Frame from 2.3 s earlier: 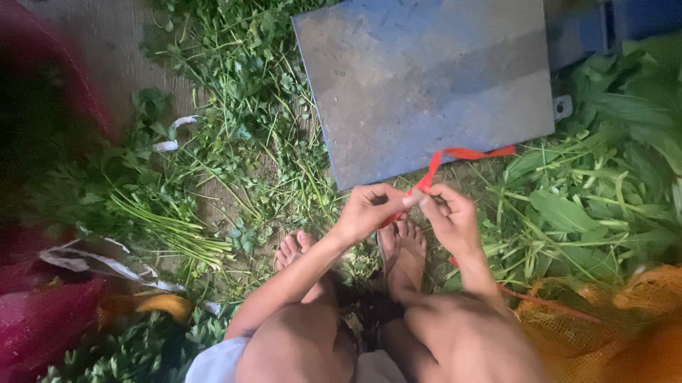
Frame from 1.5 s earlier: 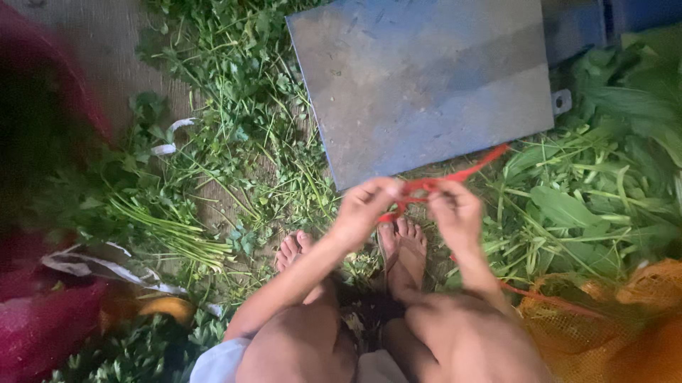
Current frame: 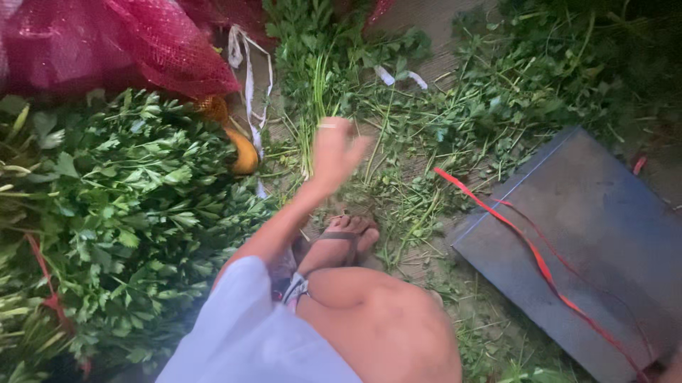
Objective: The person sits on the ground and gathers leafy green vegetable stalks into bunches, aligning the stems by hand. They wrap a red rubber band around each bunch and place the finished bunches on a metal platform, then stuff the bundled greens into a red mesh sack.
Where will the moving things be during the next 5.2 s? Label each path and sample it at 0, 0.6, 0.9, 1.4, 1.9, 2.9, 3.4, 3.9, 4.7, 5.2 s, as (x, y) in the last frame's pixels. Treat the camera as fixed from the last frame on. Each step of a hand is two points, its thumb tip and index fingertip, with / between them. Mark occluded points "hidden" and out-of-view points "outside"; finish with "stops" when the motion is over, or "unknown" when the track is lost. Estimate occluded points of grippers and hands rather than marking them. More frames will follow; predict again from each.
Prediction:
bunch of leafy celery stalks: (318, 80) (299, 71) (308, 74) (275, 88) (264, 102) (325, 111) (282, 112) (273, 118) (268, 115) (276, 118)
small handful of celery stalks: hidden hidden hidden (364, 86) (379, 92) (363, 122) (434, 104) (456, 66) (401, 52) (419, 43)
left hand: (374, 149)/(356, 140) (316, 144)/(291, 126) (318, 148)/(296, 128) (293, 131)/(300, 133) (285, 133)/(292, 129) (320, 170)/(311, 150) (297, 149)/(302, 147) (283, 151)/(295, 144) (292, 141)/(299, 136) (300, 146)/(306, 136)
right hand: (647, 310)/(657, 302) (303, 107)/(323, 96) (323, 100)/(328, 100) (352, 104)/(358, 116) (363, 124)/(363, 128) (339, 167)/(345, 179) (416, 129)/(404, 134) (421, 89)/(414, 84) (383, 94)/(392, 89) (394, 69)/(398, 82)

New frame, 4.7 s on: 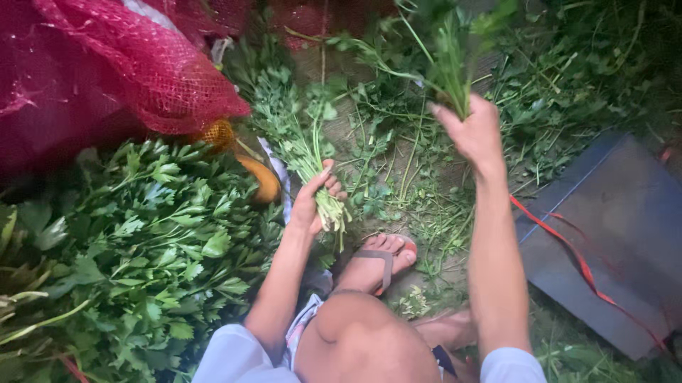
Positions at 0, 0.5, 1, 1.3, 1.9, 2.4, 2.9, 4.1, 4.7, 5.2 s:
bunch of leafy celery stalks: (302, 149) (311, 151) (334, 151) (345, 149) (329, 154) (320, 156) (331, 147) (263, 144) (298, 154) (306, 198)
small handful of celery stalks: (450, 64) (488, 65) hidden hidden hidden hidden hidden hidden hidden hidden
left hand: (326, 171)/(331, 161) (336, 175)/(337, 159) (350, 182)/(359, 171) (352, 176)/(359, 172) (332, 182)/(337, 172) (319, 173)/(327, 163) (332, 169)/(339, 165) (318, 190)/(311, 180) (326, 202)/(322, 191) (326, 250)/(326, 229)
right hand: (430, 114)/(437, 105) (458, 96)/(456, 106) (370, 212)/(374, 195) (382, 186)/(383, 163) (340, 381)/(322, 345) outside/(353, 359) (377, 238)/(376, 192) (381, 170)/(381, 165) (397, 176)/(403, 173) (377, 169)/(386, 172)

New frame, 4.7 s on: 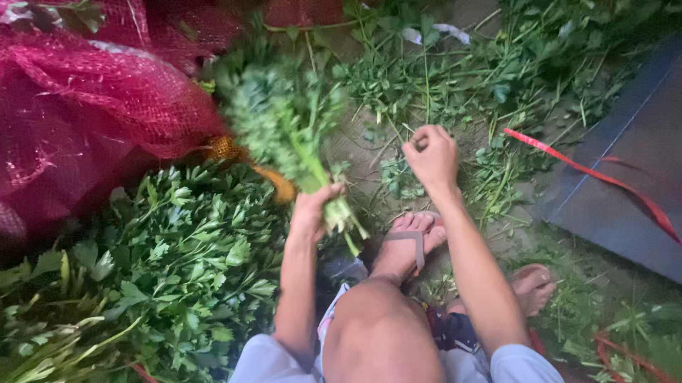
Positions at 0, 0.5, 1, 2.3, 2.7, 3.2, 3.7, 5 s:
bunch of leafy celery stalks: (298, 144) (310, 187) (321, 172) (336, 52) (379, 53) (348, 81) (325, 94) (304, 136)
single celery stalk: hidden hidden hidden (469, 97) (475, 103) (466, 72) outside hidden
left hand: (336, 186)/(332, 176) (339, 236)/(339, 215) (355, 213)/(356, 197) (336, 120)/(334, 106) (372, 119)/(365, 101) (375, 129)/(375, 120) (364, 138)/(363, 128) (338, 167)/(344, 157)
right hand: (407, 144)/(414, 140) (385, 141)/(397, 142) (370, 179)/(368, 170) (510, 140)/(519, 114) (512, 153)/(515, 125) (514, 114)/(519, 105) (528, 37)/(531, 30) (420, 228)/(417, 226)

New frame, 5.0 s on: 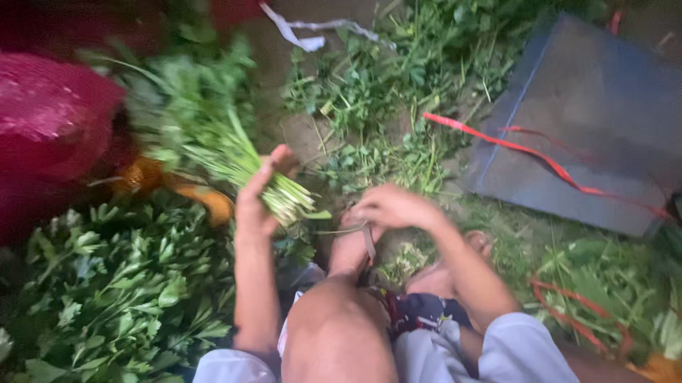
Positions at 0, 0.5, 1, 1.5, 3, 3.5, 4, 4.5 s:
bunch of leafy celery stalks: (224, 144) (238, 144) (244, 148) (250, 146) (253, 151) (244, 147) (294, 141) (210, 163)
single celery stalk: hidden (431, 144) (522, 109) (423, 136) hidden hidden hidden hidden
leafy celery sprig: hidden hidden hidden hidden (395, 56) (430, 81) hidden hidden
left hand: (267, 171)/(272, 159) (276, 175)/(284, 156) (278, 179)/(282, 167) (283, 172)/(288, 160) (283, 182)/(288, 174) (289, 183)/(291, 172) (321, 205)/(328, 192) (240, 201)/(237, 179)
right hand: (360, 215)/(358, 213) (426, 165)/(434, 150) (579, 116)/(578, 118) (409, 148)/(426, 148) (422, 74)/(419, 62) (437, 91)/(433, 91) (363, 149)/(352, 137) (346, 102)/(342, 89)

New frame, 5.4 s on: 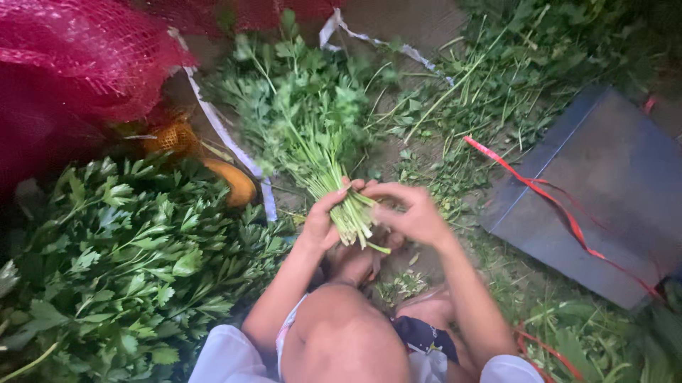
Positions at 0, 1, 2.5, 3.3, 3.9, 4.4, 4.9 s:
red plastic tie strip: (565, 215) (565, 215) (565, 215) (565, 215) (565, 215) (565, 215) (501, 194)
bunch of leafy celery stalks: (314, 154) (288, 162) (314, 112) (405, 129) (407, 120) (675, 278) (640, 219)
pile of loose celery scraps: (485, 90) (485, 90) outside (663, 72) stops
left hand: (343, 190)/(355, 180) (308, 205)/(314, 179) (354, 168)/(348, 141) (427, 182)/(432, 162) (428, 184)/(429, 174) (511, 305)/(551, 274) (539, 238)/(555, 236)
right hand: (374, 201)/(372, 191) (380, 201)/(379, 195) (496, 100)/(516, 63) (368, 191)/(377, 172) (455, 192)/(451, 164) (563, 277)/(619, 279) (581, 251)/(612, 241)

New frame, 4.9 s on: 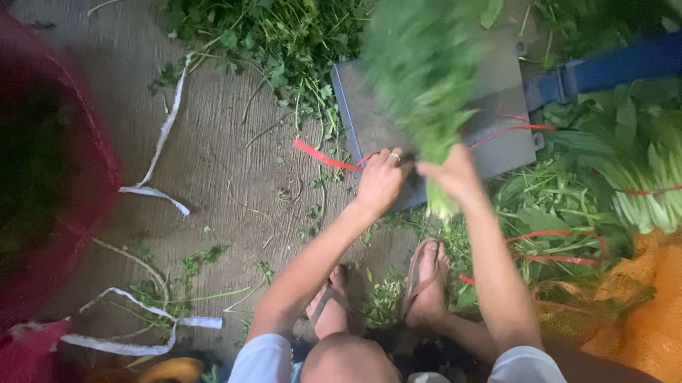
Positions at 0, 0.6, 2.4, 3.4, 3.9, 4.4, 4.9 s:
red plastic tie strip: (360, 166) (352, 176) (373, 116) (373, 116) hidden hidden hidden
bunch of leafy celery stalks: (432, 106) (429, 124) (408, 89) hidden hidden hidden hidden
open red mesh sack: (48, 170) (48, 170) (48, 170) outside outside outside outside
left hand: (402, 175)/(410, 163) (397, 176)/(400, 165) (120, 96)/(130, 87) outside outside outside outside
right hand: (424, 161)/(437, 134) (419, 183)/(458, 144) (402, 110)/(384, 95) unknown

